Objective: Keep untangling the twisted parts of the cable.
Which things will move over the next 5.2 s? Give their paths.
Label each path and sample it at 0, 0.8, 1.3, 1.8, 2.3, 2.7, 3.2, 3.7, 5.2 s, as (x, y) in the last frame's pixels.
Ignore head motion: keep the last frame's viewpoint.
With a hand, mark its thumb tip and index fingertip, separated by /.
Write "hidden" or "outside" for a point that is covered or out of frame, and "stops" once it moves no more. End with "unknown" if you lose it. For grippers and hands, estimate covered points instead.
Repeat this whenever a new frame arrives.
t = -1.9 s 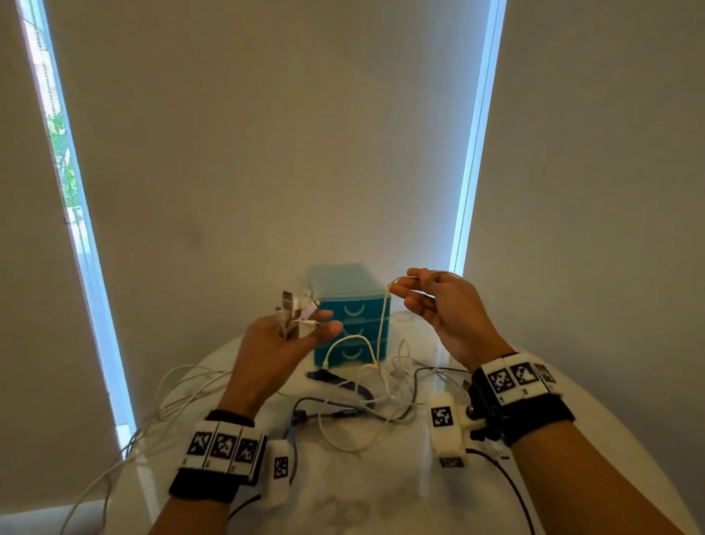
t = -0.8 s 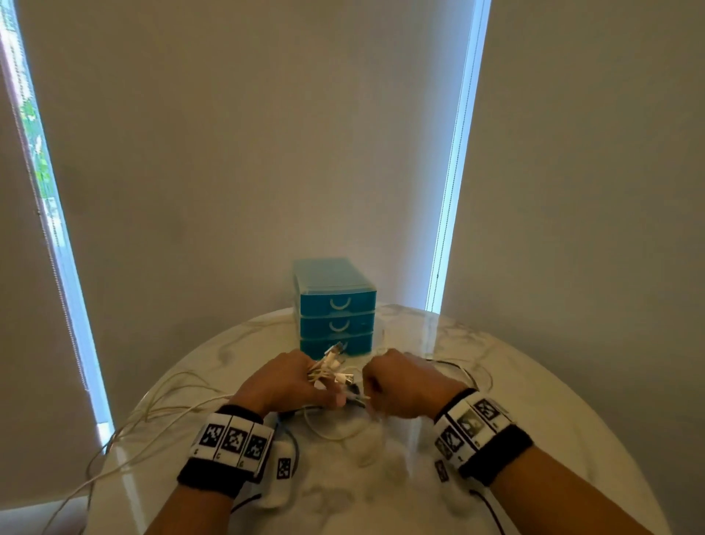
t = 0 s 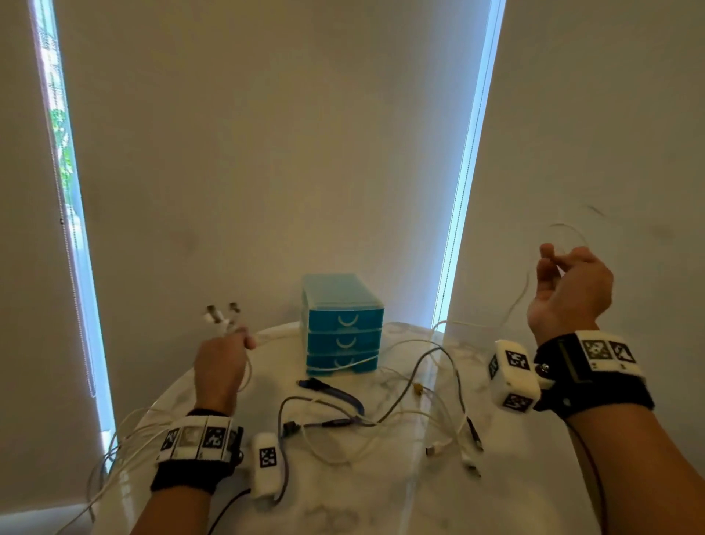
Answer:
bundle of white USB cables: (227, 325) (206, 313) (206, 312) (208, 314) (194, 328) (253, 314) (309, 346) (269, 320) (225, 316)
thick white USB cable: (363, 447) (363, 447) (363, 447) (363, 447) (363, 447) (376, 434) (372, 420) (385, 389) (359, 353)
left hand: (245, 336)/(254, 350) (221, 292)/(253, 296) (221, 294)/(252, 302) (236, 301)/(244, 315) (215, 303)/(239, 322) (269, 309)/(269, 344) (340, 339)/(343, 363) (305, 312)/(314, 312) (255, 300)/(269, 297)
right hand: (556, 266)/(570, 249) (380, 335)/(393, 337) (431, 251)/(418, 282) (495, 262)/(502, 257) (249, 298)/(248, 293) (395, 368)/(405, 377) (344, 382)/(351, 383) (436, 363)/(426, 367) (464, 338)/(438, 354)

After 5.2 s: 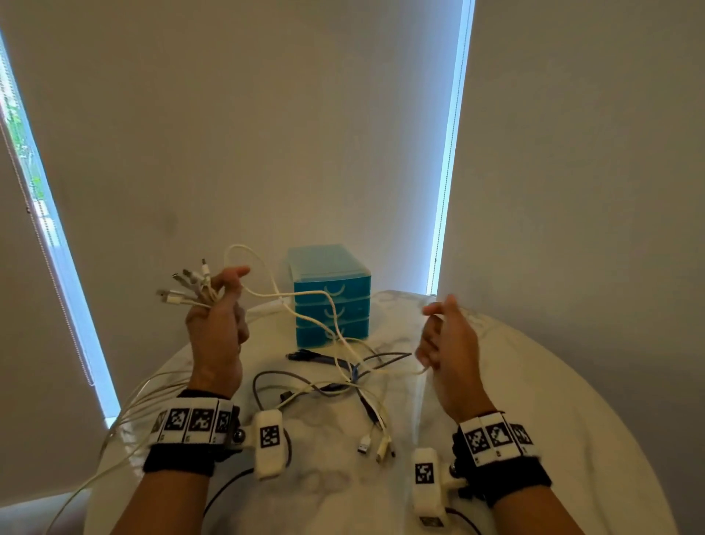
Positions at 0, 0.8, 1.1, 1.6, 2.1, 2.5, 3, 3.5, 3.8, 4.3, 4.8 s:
bundle of white USB cables: (198, 292) (316, 325) (320, 338) (309, 314) (276, 297) (326, 321) (325, 317) (333, 315) (284, 288) (145, 320) (323, 314)
thick white USB cable: (325, 314) (380, 330) (496, 316) (453, 325) (418, 333) (418, 312) (417, 361) (395, 370) (414, 348) (362, 328) (389, 333)
left hand: (229, 274)/(243, 270) (349, 332)/(363, 339) (332, 341)/(321, 375) (327, 300)/(352, 333) (314, 299)/(321, 312) (353, 341)/(350, 347) (350, 318)/(353, 331) (352, 322)/(354, 343) (303, 289)/(317, 301) (156, 303)/(175, 301) (356, 333)/(356, 332)
right hand: (448, 297)/(423, 315) (403, 315)/(390, 317) (509, 299)/(494, 287) (403, 304)/(385, 296) (396, 324)/(390, 342) (399, 302)/(380, 303) (388, 313)/(373, 311) (346, 342)/(340, 363) (378, 315)/(366, 318) (477, 314)/(466, 330) (388, 314)/(378, 337)

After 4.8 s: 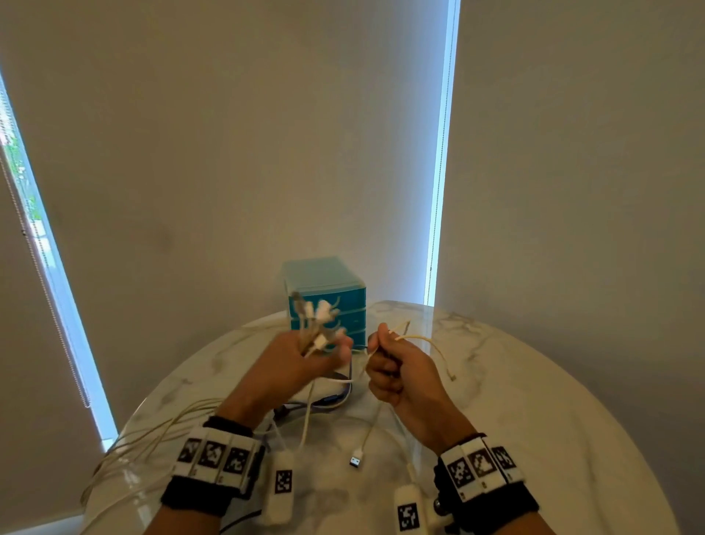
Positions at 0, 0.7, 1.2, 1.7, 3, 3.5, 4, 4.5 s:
bundle of white USB cables: (316, 329) (218, 305) (273, 309) (227, 297) (341, 367) (354, 368) (360, 365) (359, 358)
thick white USB cable: (380, 347) (317, 328) (344, 315) hidden hidden hidden hidden hidden
left hand: (350, 347)/(350, 346) (240, 291)/(263, 301) (293, 311)/(291, 317) (246, 296)/(236, 291) (338, 351)/(346, 371) (351, 351)/(350, 356) (364, 343)/(364, 343) (354, 336)/(348, 373)
right hand: (382, 327)/(373, 350) (476, 333)/(446, 348) (433, 321)/(440, 313) (357, 334)/(345, 346) (359, 333)/(352, 338) (374, 345)/(364, 336) (372, 339)/(360, 332) (372, 339)/(361, 329)

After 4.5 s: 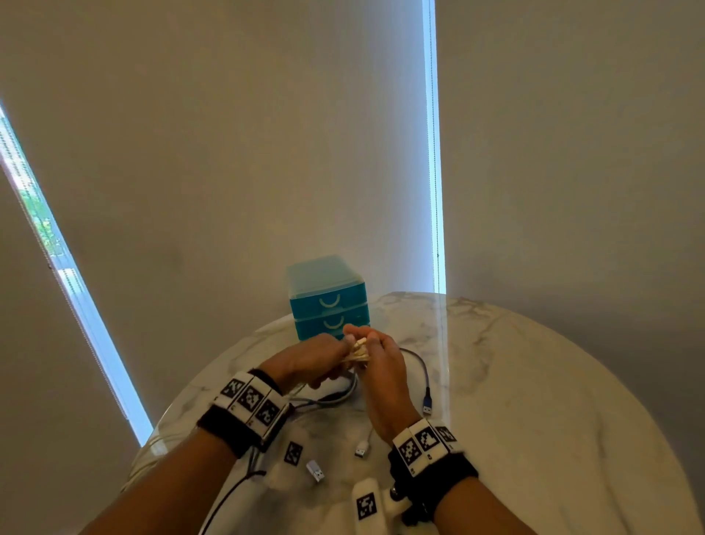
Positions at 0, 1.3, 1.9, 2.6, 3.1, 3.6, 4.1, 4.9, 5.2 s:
bundle of white USB cables: (357, 353) (335, 335) (314, 329) (311, 317) (339, 336) (279, 304) (243, 310) (246, 312) (300, 336)
thin white USB cable: (365, 441) (365, 441) (356, 430) (341, 376) (334, 393) (337, 378) (349, 343) (332, 375) (355, 357)
left hand: (350, 332)/(348, 368) (330, 318)/(348, 352) (304, 320)/(318, 343) (307, 311)/(324, 331) (336, 333)/(356, 345) (274, 307)/(299, 316) (244, 312)/(260, 322) (241, 308)/(266, 330) (307, 322)/(325, 350)
right hand: (368, 333)/(358, 325) (346, 339)/(365, 327) (360, 454)/(351, 441) (385, 320)/(381, 318) (353, 340)/(347, 344) (355, 380)/(346, 367) (409, 327)/(404, 316) (359, 334)/(349, 360) (378, 331)/(363, 308)

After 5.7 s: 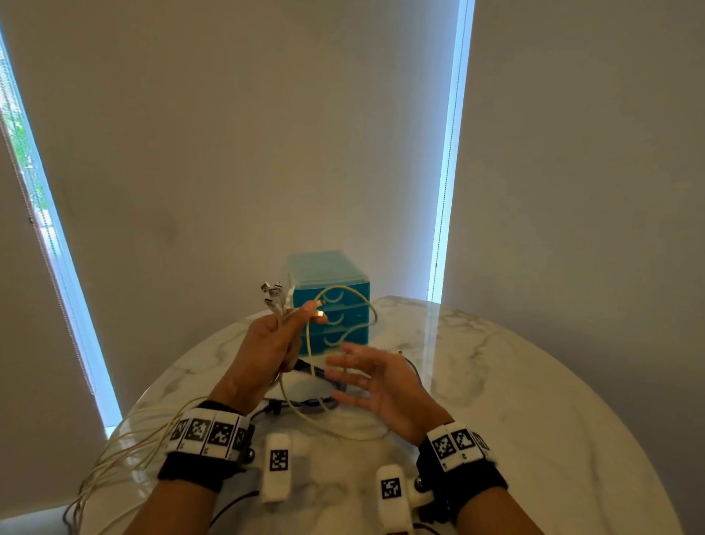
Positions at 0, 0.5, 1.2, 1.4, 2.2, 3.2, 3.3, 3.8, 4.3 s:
bundle of white USB cables: (280, 304) (279, 303) (251, 298) (234, 300) (193, 294) (300, 322) (310, 330) (261, 304) (255, 313)
dark multi-head charging cable: (325, 395) (325, 395) (325, 395) (325, 395) (325, 395) (402, 288) (399, 284) (337, 373) (341, 371)
thin white USB cable: (325, 364) (316, 365) (324, 371) (405, 300) hidden hidden hidden hidden hidden
left hand: (305, 304)/(320, 319) (306, 306)/(318, 313) (275, 288)/(292, 293) (259, 286)/(275, 295) (207, 276)/(240, 309) (328, 330)/(323, 319) (338, 344)/(333, 330) (286, 305)/(288, 325) (276, 306)/(288, 324)
right hand: (351, 354)/(337, 352) (302, 393)/(311, 375) (300, 421)/(316, 430) (409, 301)/(399, 309) (314, 306)/(298, 301) (406, 290)/(407, 280) (401, 288)/(404, 274) (356, 348)/(353, 354) (368, 339)/(355, 326)

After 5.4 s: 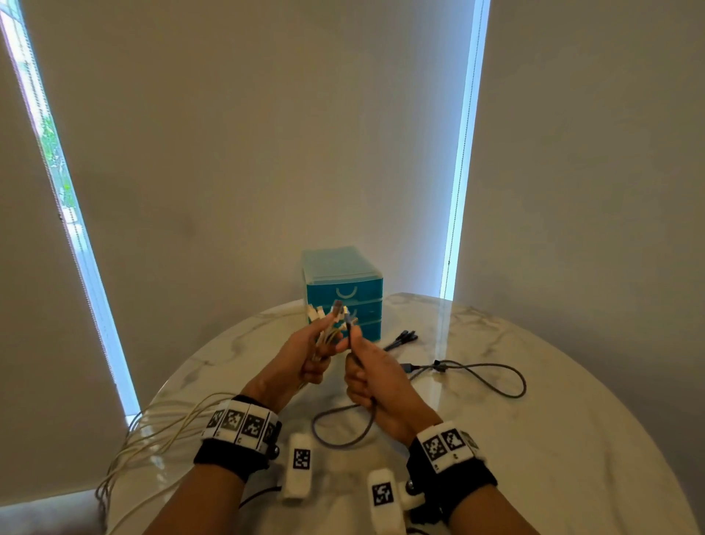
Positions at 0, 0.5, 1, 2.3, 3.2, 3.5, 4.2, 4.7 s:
bundle of white USB cables: (328, 325) (271, 292) (271, 304) (268, 290) (221, 298) (227, 294) (323, 323) (373, 346)
dark multi-head charging cable: (408, 373) (389, 360) (414, 350) (363, 331) (358, 256) (171, 197) (318, 334) (361, 360)
left hand: (333, 310)/(338, 341) (274, 285)/(292, 305) (267, 295)/(281, 317) (285, 294)/(292, 307) (251, 294)/(258, 311) (253, 289)/(255, 304) (339, 340)/(344, 335) (374, 375)/(387, 333)
right hand: (358, 328)/(340, 349) (350, 350)/(353, 354) (436, 344)/(432, 333) (382, 348)/(384, 356) (363, 247)/(364, 226) (348, 293)/(341, 281) (325, 335)/(324, 327) (366, 326)/(340, 323)

